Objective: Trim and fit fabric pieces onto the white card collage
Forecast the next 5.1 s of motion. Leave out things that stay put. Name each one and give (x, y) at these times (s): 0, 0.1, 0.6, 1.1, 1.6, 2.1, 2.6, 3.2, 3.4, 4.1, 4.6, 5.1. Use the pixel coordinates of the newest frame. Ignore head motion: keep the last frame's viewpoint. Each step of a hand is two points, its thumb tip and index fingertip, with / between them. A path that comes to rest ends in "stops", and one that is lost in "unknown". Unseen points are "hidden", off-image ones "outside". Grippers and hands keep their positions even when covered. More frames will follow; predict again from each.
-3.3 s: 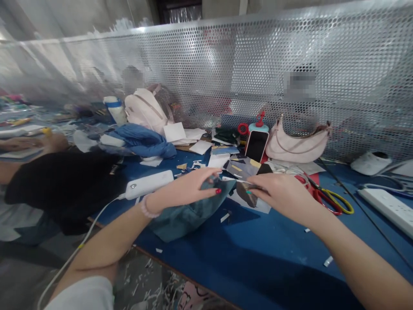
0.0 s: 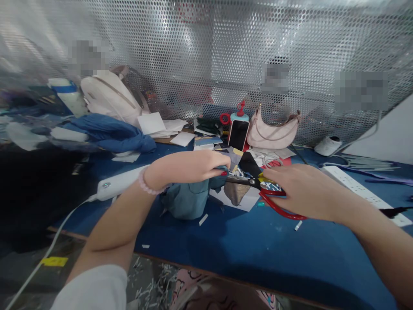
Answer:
teal fabric piece: (188, 198) (188, 198) (187, 199) (185, 199) (185, 199) (182, 198) (182, 197) (180, 195) (181, 195) (180, 200) (177, 202) (177, 203)
white collage card with gray fabric: (236, 194) (236, 195) (231, 194) (229, 194) (228, 194) (224, 196) (221, 195) (219, 195) (219, 194) (220, 200) (216, 203) (215, 205)
scissors with red and yellow handles: (263, 189) (261, 188) (254, 188) (249, 187) (248, 186) (243, 187) (238, 187) (234, 185) (234, 184) (238, 187) (234, 190) (234, 192)
left hand: (223, 172)/(224, 177) (224, 173)/(225, 178) (224, 174)/(224, 180) (223, 174)/(220, 180) (222, 173)/(222, 178) (220, 172)/(216, 177) (219, 173)/(214, 178) (215, 170)/(213, 176) (214, 169)/(211, 173) (207, 175)/(204, 180) (205, 179)/(200, 184) (206, 182)/(201, 186)
right hand: (270, 190)/(269, 186) (267, 189)/(267, 187) (253, 189)/(260, 188) (250, 188)/(255, 184) (253, 186)/(256, 183) (242, 191)/(251, 183) (240, 187)/(246, 182) (239, 182)/(243, 180) (237, 188)/(243, 179) (249, 190)/(247, 181) (244, 191)/(245, 185) (240, 195)/(242, 184)

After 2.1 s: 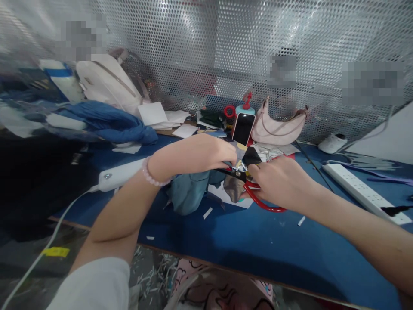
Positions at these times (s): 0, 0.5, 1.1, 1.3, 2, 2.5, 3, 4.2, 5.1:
teal fabric piece: (189, 191) (189, 191) (186, 189) (188, 188) (187, 194) (185, 195) (184, 196) (185, 199) (184, 201)
white collage card with gray fabric: (232, 190) (229, 189) (227, 189) (227, 189) (228, 195) (225, 197) (224, 199) (229, 201) (229, 213)
scissors with red and yellow handles: (250, 182) (245, 182) (242, 179) (241, 178) (245, 182) (240, 185) (241, 187) (255, 192) (250, 193)
left hand: (229, 166)/(224, 170) (228, 167)/(222, 172) (223, 164)/(220, 169) (222, 163)/(219, 167) (215, 169)/(212, 173) (213, 173)/(208, 177) (214, 175)/(209, 179) (215, 180)/(209, 183) (217, 180)/(212, 184)
right hand: (249, 186)/(259, 178) (247, 182)/(254, 177) (247, 176)/(251, 175) (244, 182)/(251, 174) (257, 185)/(255, 176) (252, 186)/(253, 180) (248, 190)/(250, 179) (252, 205)/(265, 186) (245, 204)/(261, 190)

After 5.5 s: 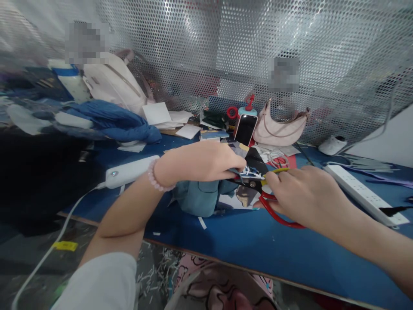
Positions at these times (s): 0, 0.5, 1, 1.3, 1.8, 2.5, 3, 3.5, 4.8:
teal fabric piece: (197, 197) (197, 198) (197, 197) (199, 196) (199, 196) (198, 196) (202, 187) (204, 184) (203, 188)
white collage card with gray fabric: (241, 197) (241, 202) (238, 200) (242, 199) (242, 201) (248, 200) (249, 191) (251, 193) (258, 190)
scissors with red and yellow handles: (263, 189) (260, 195) (257, 192) (262, 191) (261, 192) (275, 194) (275, 174) (273, 182) (280, 183)
left hand: (233, 175)/(226, 178) (233, 182)/(229, 187) (233, 180)/(230, 184) (225, 179)/(226, 178) (218, 170)/(215, 178) (227, 180)/(223, 183) (227, 163)/(233, 168) (227, 161)/(238, 163) (235, 169)/(231, 173)
right hand: (273, 189)/(278, 190) (254, 206)/(268, 192) (257, 192)/(268, 192) (256, 196)/(270, 190) (258, 202)/(271, 193) (271, 204)/(283, 192) (256, 184)/(274, 180) (275, 184)/(278, 186) (283, 184)/(290, 182)

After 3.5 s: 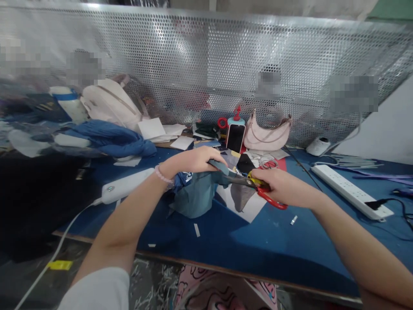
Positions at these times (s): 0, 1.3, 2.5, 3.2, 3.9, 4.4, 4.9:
scissors with red and yellow handles: (258, 185) (266, 185) (252, 178) (253, 178) (254, 179) (253, 179) (258, 176)
left hand: (217, 169)/(227, 170) (224, 175)/(221, 180) (228, 167)/(230, 170) (226, 163)/(228, 166) (227, 161)/(229, 167) (228, 162)/(228, 167) (224, 153)/(225, 154)
right hand: (260, 187)/(262, 188) (268, 186)/(275, 184) (249, 182)/(259, 175) (250, 185)/(261, 174) (249, 183)/(262, 177) (252, 180)/(262, 178) (247, 178)/(261, 182)

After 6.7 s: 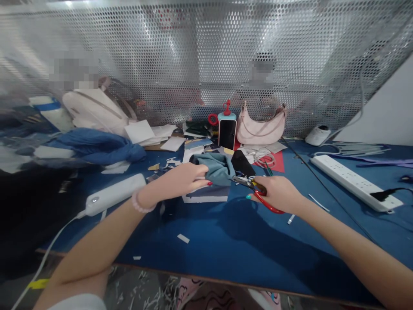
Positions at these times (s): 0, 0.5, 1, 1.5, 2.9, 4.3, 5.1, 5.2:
left hand: (208, 181)/(194, 179) (204, 183)/(194, 184) (206, 184)/(194, 184) (206, 184)/(195, 184) (206, 183)/(193, 185) (207, 183)/(194, 185) (207, 186)/(196, 186) (206, 189)/(193, 185)
right hand: (250, 194)/(258, 192) (249, 187)/(262, 184) (247, 185)/(262, 183) (245, 184)/(261, 182) (245, 186)/(263, 183) (246, 186)/(265, 181) (244, 189)/(265, 182) (245, 189)/(265, 182)

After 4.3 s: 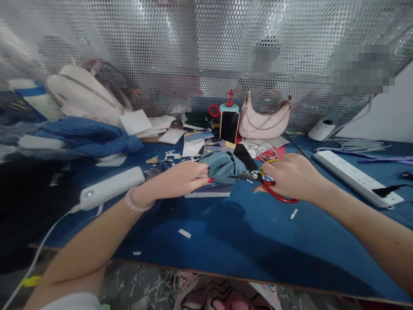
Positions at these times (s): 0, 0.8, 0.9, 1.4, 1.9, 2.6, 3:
teal fabric piece: (221, 167) (220, 169) (220, 169) (222, 157) (228, 153) stops
left hand: (210, 178)/(196, 180) (211, 181)/(199, 181) (211, 185)/(196, 180) (219, 170)/(214, 160) (234, 162)/(228, 134) (235, 163)/(232, 136) (237, 164)/(232, 139)

